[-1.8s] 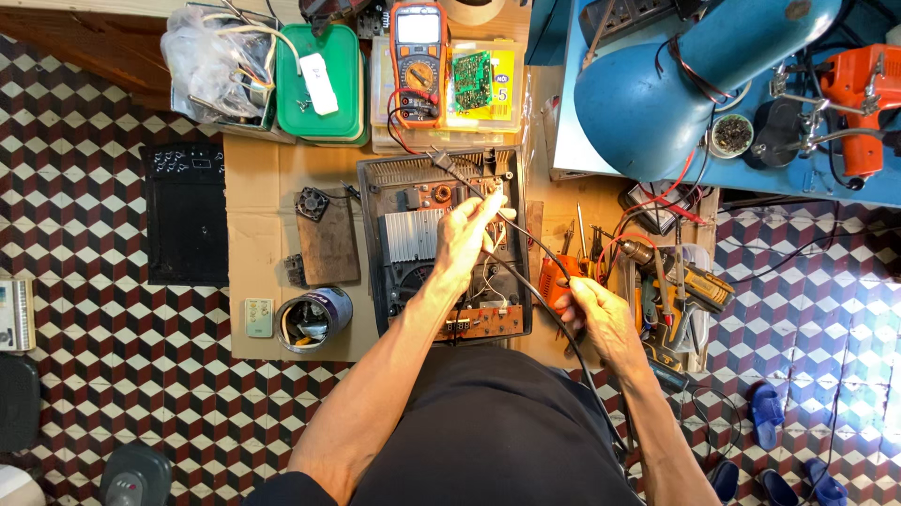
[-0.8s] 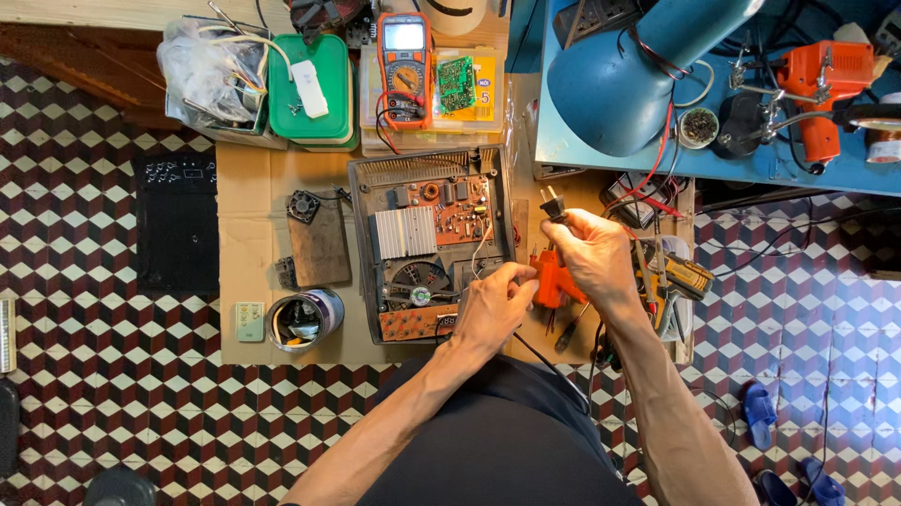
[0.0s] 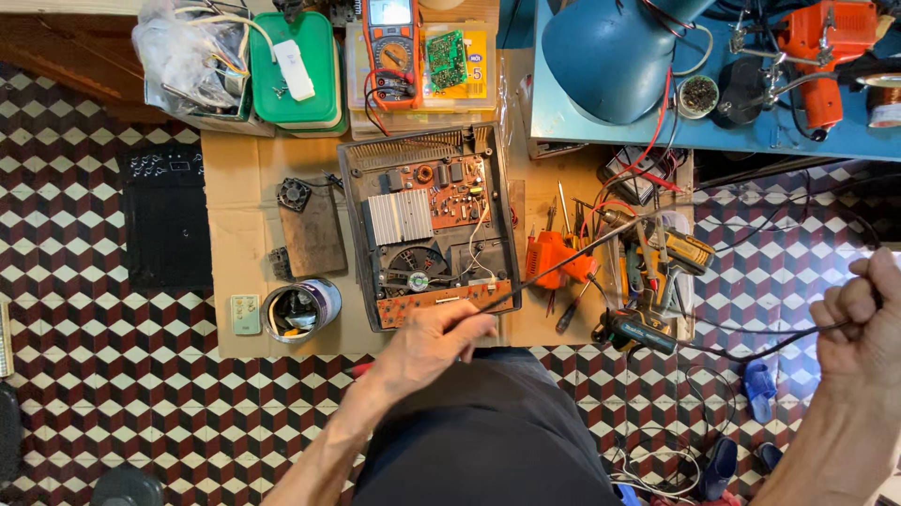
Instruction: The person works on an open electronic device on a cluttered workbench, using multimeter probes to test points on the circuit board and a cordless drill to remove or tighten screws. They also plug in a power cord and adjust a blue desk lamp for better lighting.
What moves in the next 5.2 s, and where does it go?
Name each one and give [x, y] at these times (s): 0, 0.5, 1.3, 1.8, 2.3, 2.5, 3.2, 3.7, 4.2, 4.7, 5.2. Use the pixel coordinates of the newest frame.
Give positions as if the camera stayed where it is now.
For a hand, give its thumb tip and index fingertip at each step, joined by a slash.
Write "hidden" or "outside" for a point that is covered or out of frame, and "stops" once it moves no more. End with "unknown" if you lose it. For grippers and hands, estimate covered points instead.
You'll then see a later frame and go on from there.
black power cord with plug and alligator clips: [598, 245] [564, 198] [525, 247] [526, 242] [499, 216] [490, 207] [477, 195] [494, 198] stops
left hand: [485, 321]/[487, 335] [466, 253]/[473, 236] [490, 204]/[499, 190] [486, 214]/[492, 208] [476, 219]/[483, 204] [464, 197]/[471, 196] [461, 178]/[457, 178] [450, 162]/[450, 153] [458, 160]/[459, 155] [451, 161]/[451, 156] [448, 159]/[449, 159]
right hand: [874, 257]/[860, 276] [728, 231]/[711, 232] [538, 274]/[525, 269] [526, 222]/[507, 227] [496, 216]/[495, 216] [490, 206]/[491, 205] [472, 185]/[488, 198] [496, 198]/[501, 202] [499, 208]/[497, 220] stops

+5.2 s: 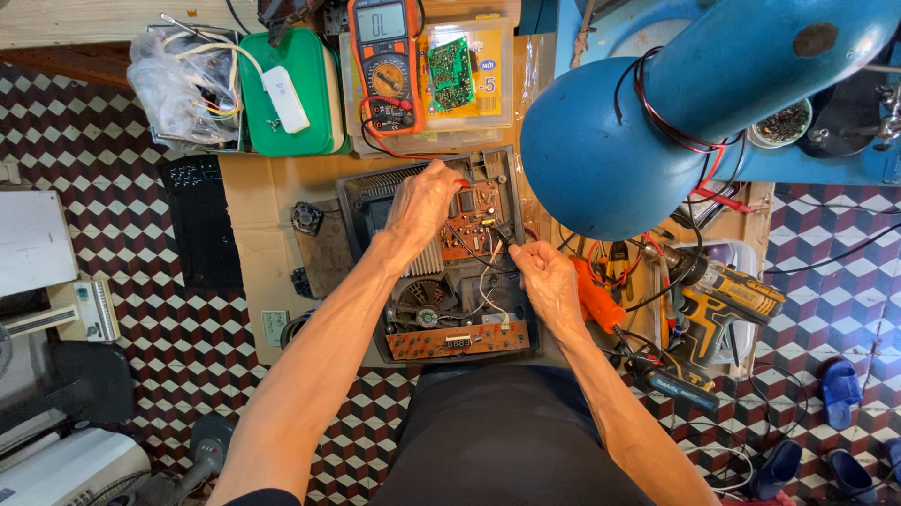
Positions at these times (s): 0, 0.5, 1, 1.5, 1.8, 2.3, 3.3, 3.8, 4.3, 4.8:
black power cord with plug and alligator clips: [507, 238] [507, 237] [508, 238] [506, 237] [507, 241] [503, 240] [504, 243] [478, 221] [473, 204] [505, 236]
left hand: [457, 189]/[458, 188] [447, 186]/[443, 191] [459, 186]/[461, 168] [463, 210]/[441, 197] [441, 203]/[439, 196] [433, 206]/[424, 193] [445, 194]/[441, 203] [458, 191]/[459, 197] [469, 195]/[461, 167] [473, 189]/[472, 176]
right hand: [512, 249]/[513, 261] [512, 248]/[514, 259] [514, 248]/[515, 260] [512, 250]/[513, 262] [514, 253]/[517, 268] [512, 256]/[517, 271] [514, 257]/[519, 271] [481, 215]/[488, 190] [488, 186]/[485, 184] [514, 210]/[523, 204]

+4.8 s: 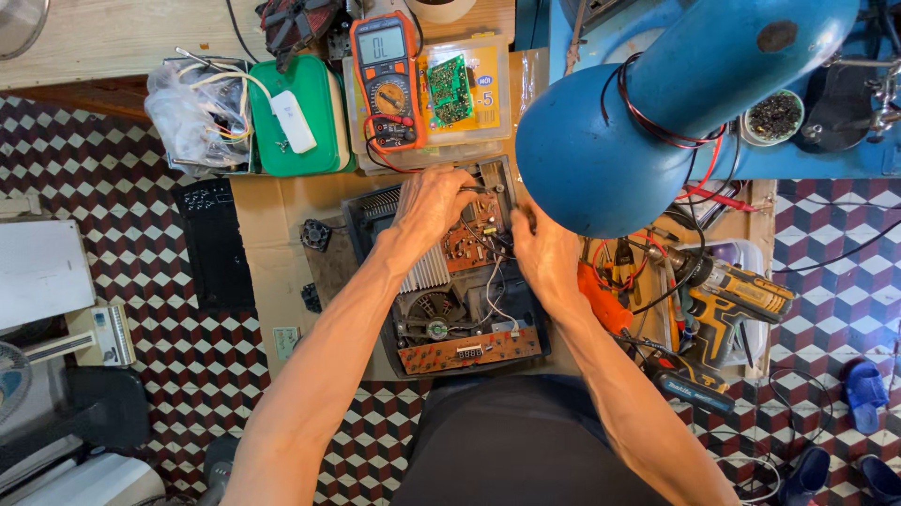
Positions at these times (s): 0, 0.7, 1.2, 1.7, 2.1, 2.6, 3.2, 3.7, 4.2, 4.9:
black power cord with plug and alligator clips: [507, 242] [506, 243] [509, 242] [508, 245] [532, 259] [660, 303] [837, 495] outside outside outside
blue desk lamp: [645, 115] [645, 115] [645, 115] [645, 115] [645, 115] [645, 115] [645, 115] [645, 115] [645, 115] [709, 80]
left hand: [473, 197]/[471, 185] [470, 194]/[464, 193] [461, 189]/[461, 194] [467, 187]/[471, 185] [395, 172]/[389, 149] [569, 350]/[575, 320] outside/[800, 444] outside [718, 365]/[692, 321] outside
right hand: [513, 215]/[522, 209] [515, 250]/[518, 240] [516, 249]/[517, 236] [517, 252]/[518, 237] [558, 246]/[556, 222] [700, 325]/[690, 299] outside outside outside outside

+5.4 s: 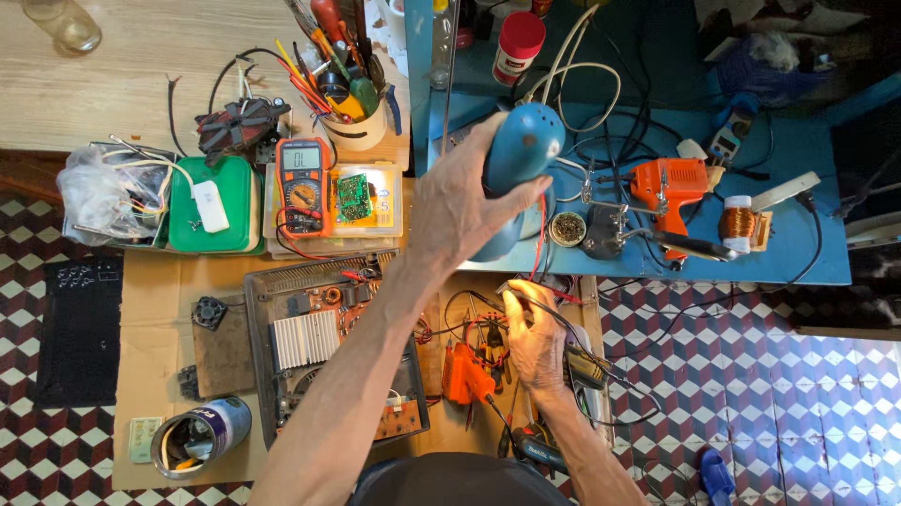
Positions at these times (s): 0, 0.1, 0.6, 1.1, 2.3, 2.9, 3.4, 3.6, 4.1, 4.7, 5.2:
black power cord with plug and alligator clips: [566, 329] [563, 337] [615, 294] [589, 186] [570, 141] [565, 142] [565, 144] [565, 149] [582, 181] [468, 284] [465, 280]
blue desk lamp: [510, 171] [502, 159] [475, 184] [441, 220] [465, 247] [470, 247] [472, 246] [474, 247] [487, 207] [470, 164] [470, 164]
left hand: [547, 186]/[510, 118] [539, 173]/[505, 106] [512, 203]/[489, 126] [492, 211]/[460, 129] [479, 206]/[440, 123] [470, 207]/[432, 122] [471, 207]/[432, 125] [473, 209]/[435, 126] [474, 202]/[430, 118] outside/[33, 471] outside
right hand: [510, 298]/[512, 285] [501, 305]/[505, 291] [558, 247]/[561, 238] [502, 105]/[498, 101] [495, 107]/[500, 100] [485, 113]/[490, 108] [481, 112]/[485, 106] [480, 117]/[486, 110] [485, 121]/[490, 118] [496, 120]/[498, 112] [488, 131]/[489, 120]

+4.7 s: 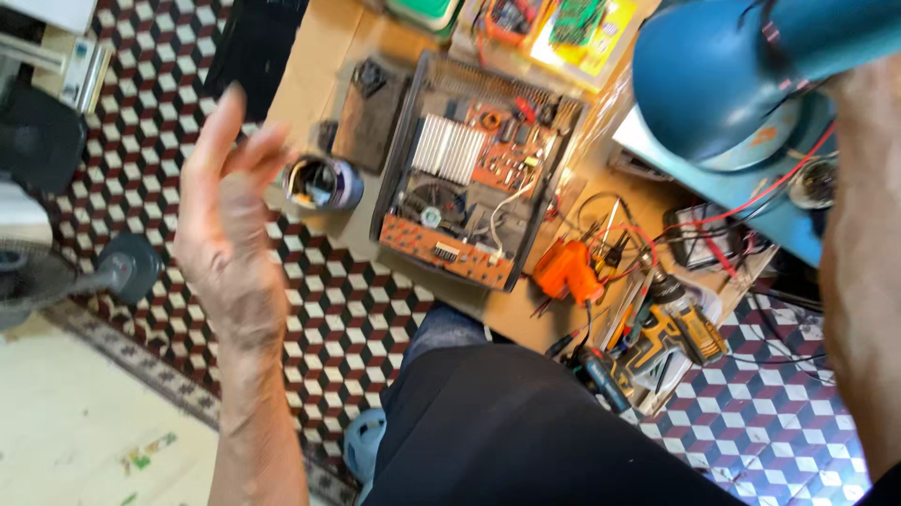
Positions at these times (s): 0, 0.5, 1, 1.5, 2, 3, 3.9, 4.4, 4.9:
black power cord with plug and alligator clips: [619, 208] [620, 195] [610, 207] outside [890, 111] [602, 205] [617, 196] [613, 197] [598, 205]
blue desk lamp: [746, 63] [746, 63] [746, 63] [746, 63] [766, 55] [769, 80] stops
left hand: [249, 195]/[239, 123] [332, 369]/[325, 358] [354, 380]/[344, 374] [718, 179]/[708, 39] [799, 119]/outside [365, 315]/[344, 294] [386, 352]/[368, 336] [399, 385]/[386, 370] [367, 353]/[370, 344]
right hand: [824, 24]/[834, 14] [796, 36]/[807, 21] [839, 12]/outside outside [813, 12]/[821, 18] [846, 20]/outside [835, 19]/outside [895, 6]/[862, 6] outside

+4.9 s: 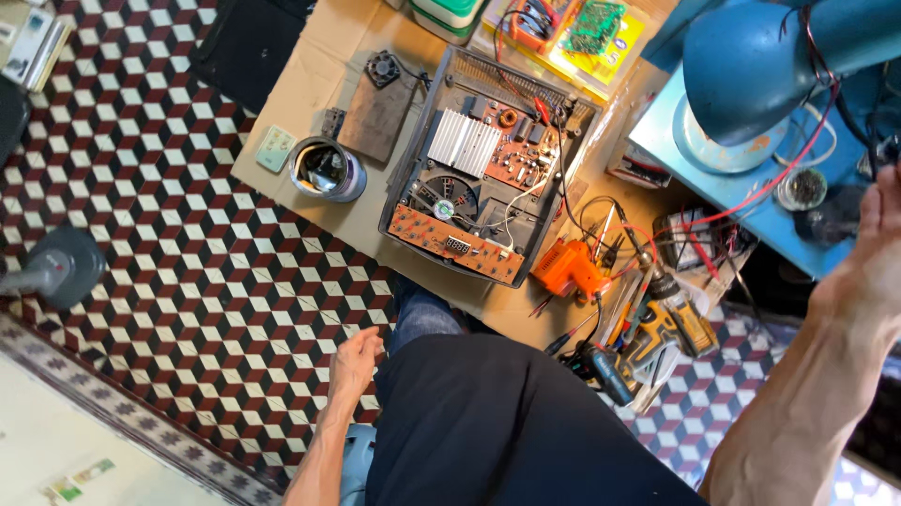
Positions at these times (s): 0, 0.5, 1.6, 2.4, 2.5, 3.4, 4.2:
left hand: [375, 335]/[375, 327] [353, 240]/[360, 232] [369, 183]/[386, 201] [371, 180]/[387, 201] [373, 184]/[388, 205] [377, 204]/[377, 192] [385, 205]/[377, 190]
right hand: outside [648, 332]/[645, 312] [519, 279]/[508, 279] [502, 285]/[506, 280] [498, 287]/[507, 283] [493, 279]/[500, 278] [492, 277]/[498, 279]

